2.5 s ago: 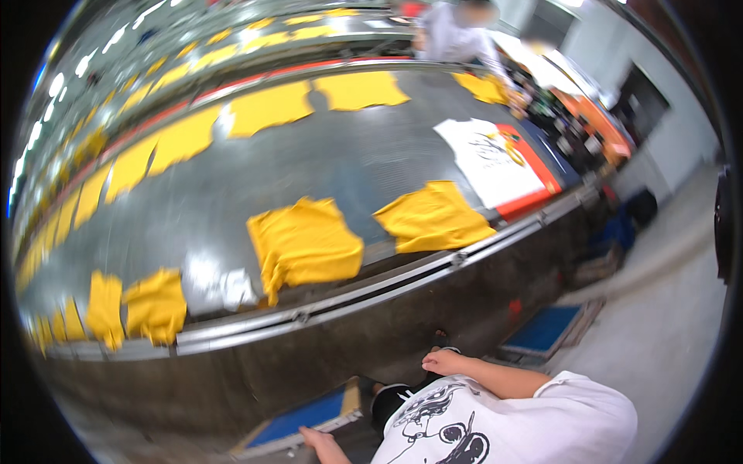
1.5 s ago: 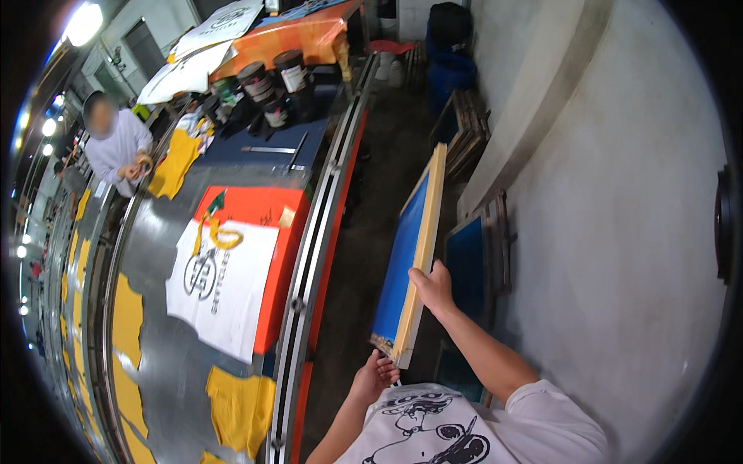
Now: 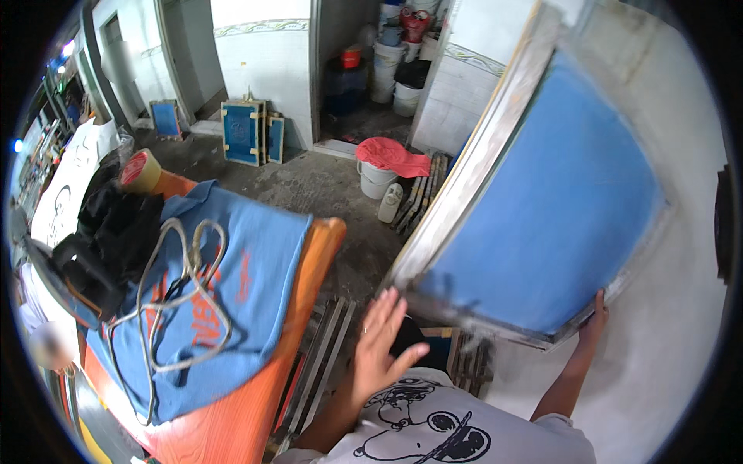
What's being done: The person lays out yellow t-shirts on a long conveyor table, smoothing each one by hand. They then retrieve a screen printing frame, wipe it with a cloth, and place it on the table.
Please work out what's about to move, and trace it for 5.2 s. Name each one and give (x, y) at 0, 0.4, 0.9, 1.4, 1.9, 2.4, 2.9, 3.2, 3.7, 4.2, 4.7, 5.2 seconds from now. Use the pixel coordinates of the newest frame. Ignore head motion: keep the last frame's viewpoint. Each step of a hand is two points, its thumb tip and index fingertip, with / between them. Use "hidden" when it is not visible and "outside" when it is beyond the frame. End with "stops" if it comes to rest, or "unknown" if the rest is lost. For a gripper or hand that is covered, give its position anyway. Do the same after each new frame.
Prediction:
blue mesh screen printing frame: (540, 203) (429, 82) (307, 54) (252, 59) (184, 68) (121, 83) (55, 152) (33, 179) hidden hidden hidden hidden
small white wiping cloth: hidden hidden hidden (162, 77) (136, 250) (157, 204) (181, 163) (133, 198) (84, 247) (44, 296) (45, 334) (47, 346)
left hand: (421, 346)/(404, 306) (396, 255)/(395, 255) (310, 146)/(312, 144) (229, 31)/(239, 34) (141, 238)/(143, 252) (155, 261)/(149, 269) (199, 160)/(202, 166) (179, 176)/(184, 177) (92, 251)/(94, 255) (48, 299)/(50, 306) (47, 331)/(50, 336) (50, 345)/(54, 347)
right hand: (600, 290)/(593, 288) (494, 142)/(491, 141) (373, 80)/(372, 82) (309, 59)/(310, 64) (228, 54)/(231, 59) (159, 64)/(161, 69) (82, 120)/(82, 124) (50, 161)/(51, 163) (23, 212)/(24, 209) unknown

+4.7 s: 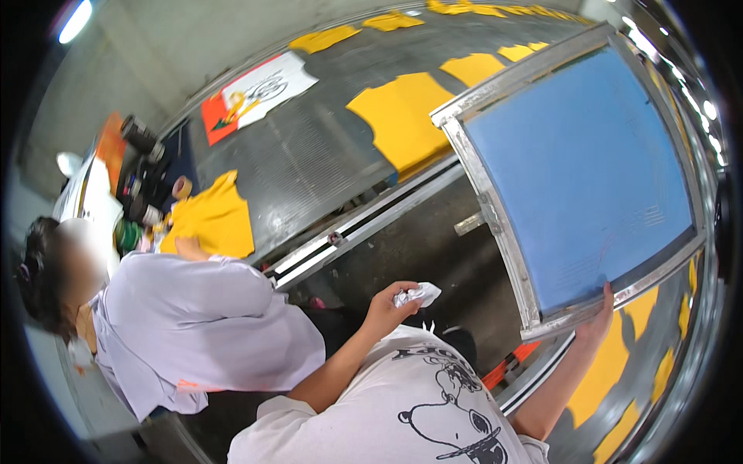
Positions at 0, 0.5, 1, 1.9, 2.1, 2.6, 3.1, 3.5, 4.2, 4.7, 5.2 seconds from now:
blue mesh screen printing frame: (575, 186) (433, 115) (345, 137) (325, 162) (318, 163) (324, 173) (325, 170) (319, 164) (320, 154) (323, 150) (318, 157)
small white wiping cloth: (418, 295) (366, 246) (320, 250) (270, 222) (261, 217) (265, 171) (278, 138) (309, 130) (320, 108) (374, 150) (318, 122)
left hand: (414, 306)/(414, 293) (359, 255)/(358, 253) (316, 273)/(315, 272) (263, 247)/(264, 249) (257, 241)/(255, 243) (272, 188)/(265, 185) (288, 155)/(286, 145) (283, 142)/(280, 134) (331, 129)/(334, 122) (374, 167)/(380, 162) (346, 149)/(351, 140)
right hand: (607, 288)/(600, 280) (516, 135)/(511, 138) (411, 103)/(412, 106) (388, 125)/(399, 122) (382, 130)/(396, 128) (390, 141)/(398, 128) (391, 142)/(399, 128) (388, 140)/(395, 127) stops

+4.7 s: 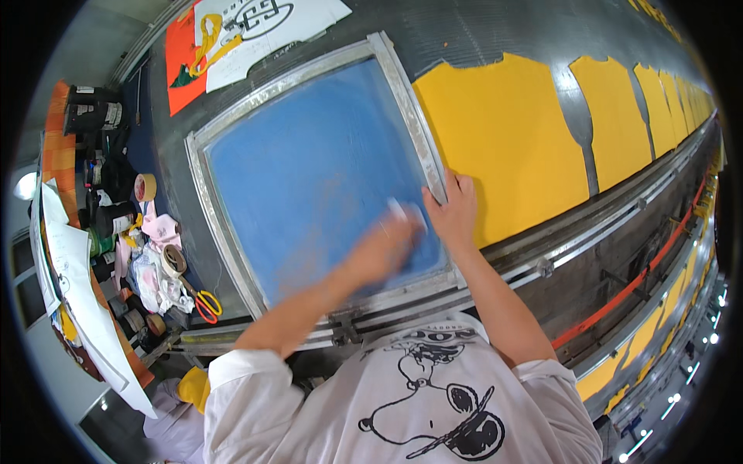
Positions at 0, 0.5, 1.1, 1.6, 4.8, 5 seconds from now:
blue mesh screen printing frame: (325, 186) (317, 188) (320, 193) (319, 193) hidden outside
small white wiping cloth: (406, 215) (322, 131) (354, 166) (373, 160) outside outside
left hand: (398, 238)/(410, 228) (364, 186)/(375, 169) (324, 169)/(328, 148) (375, 183)/(379, 161) outside outside

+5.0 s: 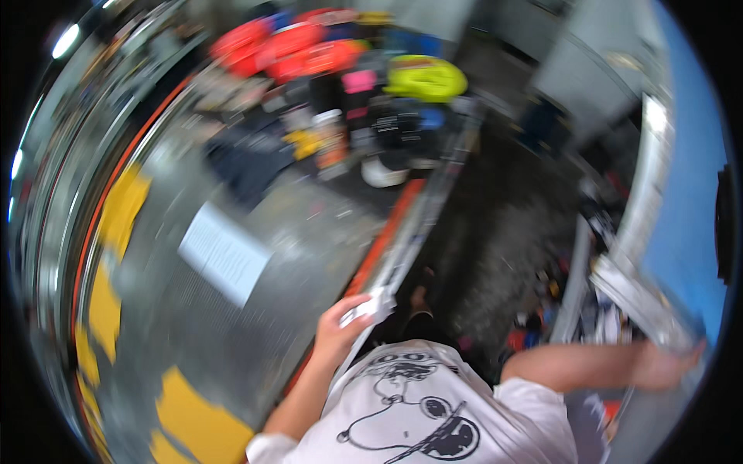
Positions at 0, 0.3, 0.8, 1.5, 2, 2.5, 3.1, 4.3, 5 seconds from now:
blue mesh screen printing frame: (691, 197) (659, 171) (583, 74) (502, 70) (422, 23) (350, 2) (250, 16) (149, 132) (162, 156)
small white wiping cloth: (370, 307) (466, 246) (515, 142) (466, 65) (415, 41) (336, 11) (269, 19) hidden hidden
yellow t-shirt panel: (122, 209) (122, 209) (122, 209) (122, 209) (122, 209) (122, 209) (122, 209) (122, 209) (145, 220)
left hand: (372, 317)/(370, 297) (461, 249)/(458, 238) (517, 143)/(511, 139) (470, 65)/(463, 67) (410, 39)/(410, 43) (336, 9)/(333, 13) (268, 18)/(264, 22) (166, 111)/(171, 116) (160, 127)/(168, 124)

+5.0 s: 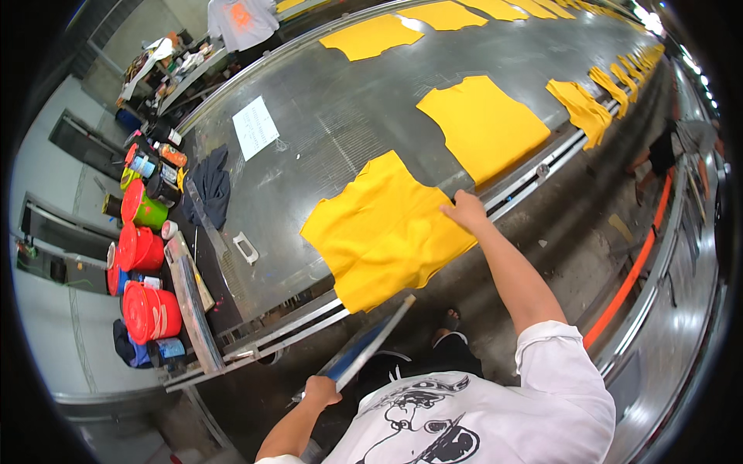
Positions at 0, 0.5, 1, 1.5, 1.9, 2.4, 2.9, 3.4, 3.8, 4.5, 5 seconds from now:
blue mesh screen printing frame: (360, 351) (402, 347) (441, 329) (469, 318) (441, 365) (412, 376) (355, 164) (362, 170) (364, 176) (365, 172) (386, 165)
small white wiping cloth: hidden hidden hidden hidden (499, 393) (472, 449) (398, 419) (355, 380) (312, 313) (282, 291) (330, 280)
yellow t-shirt panel: (383, 232) (424, 193) (522, 152) stops
left hand: (340, 396)/(326, 390) (392, 385)/(375, 385) (451, 375)/(435, 382) (496, 357)/(481, 368) (488, 372)/(482, 389) outside/(451, 458) (367, 438)/(379, 430) (317, 390)/(329, 385) (281, 298)/(283, 296) (262, 256)/(267, 266) (307, 251)/(308, 260)
right hand: (445, 205)/(459, 199) (476, 133)/(475, 133) (542, 197)/(542, 202) (456, 329)/(464, 316) (444, 376)/(434, 358) (452, 328)/(426, 315) (463, 109)/(459, 98) (439, 128)/(438, 127) (440, 144)/(440, 141) (436, 146)/(436, 144) (463, 135)/(464, 134)

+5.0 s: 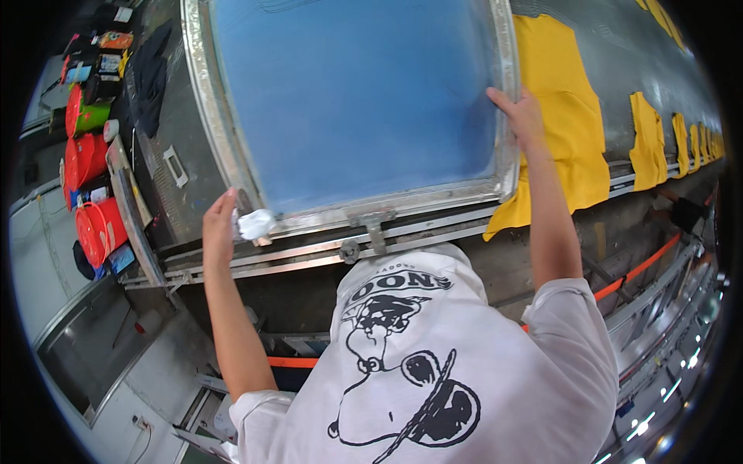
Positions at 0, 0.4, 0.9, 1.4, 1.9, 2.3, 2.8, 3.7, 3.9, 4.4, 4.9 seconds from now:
blue mesh screen printing frame: (354, 93) (341, 107) (348, 97) (344, 99) (345, 90) (355, 84) (369, 77) (353, 79) (345, 87) (345, 91) (360, 81)
small white wiping cloth: (255, 224) (257, 231) (273, 185) (252, 49) (333, 38) (400, 31) (399, 77) (443, 139) (289, 28) (333, 53) (405, 29)
left hand: (230, 192)/(236, 191) (233, 203)/(238, 204) (265, 186)/(257, 177) (274, 60)/(269, 44) (309, 39)/(314, 27) (375, 26)/(380, 14) (378, 73)/(390, 58) (414, 126)/(429, 111) (313, 53)/(311, 41) (319, 59)/(314, 45) (414, 54)/(417, 39)
right hand: (490, 92)/(494, 85) (468, 93)/(477, 83) (468, 99)/(487, 80) (472, 103)/(489, 85) (469, 102)/(487, 82) (467, 102)/(485, 82) (465, 101)/(483, 83) (465, 103)/(483, 84) (466, 103)/(484, 83) (471, 107)/(488, 89) (464, 102)/(482, 85)

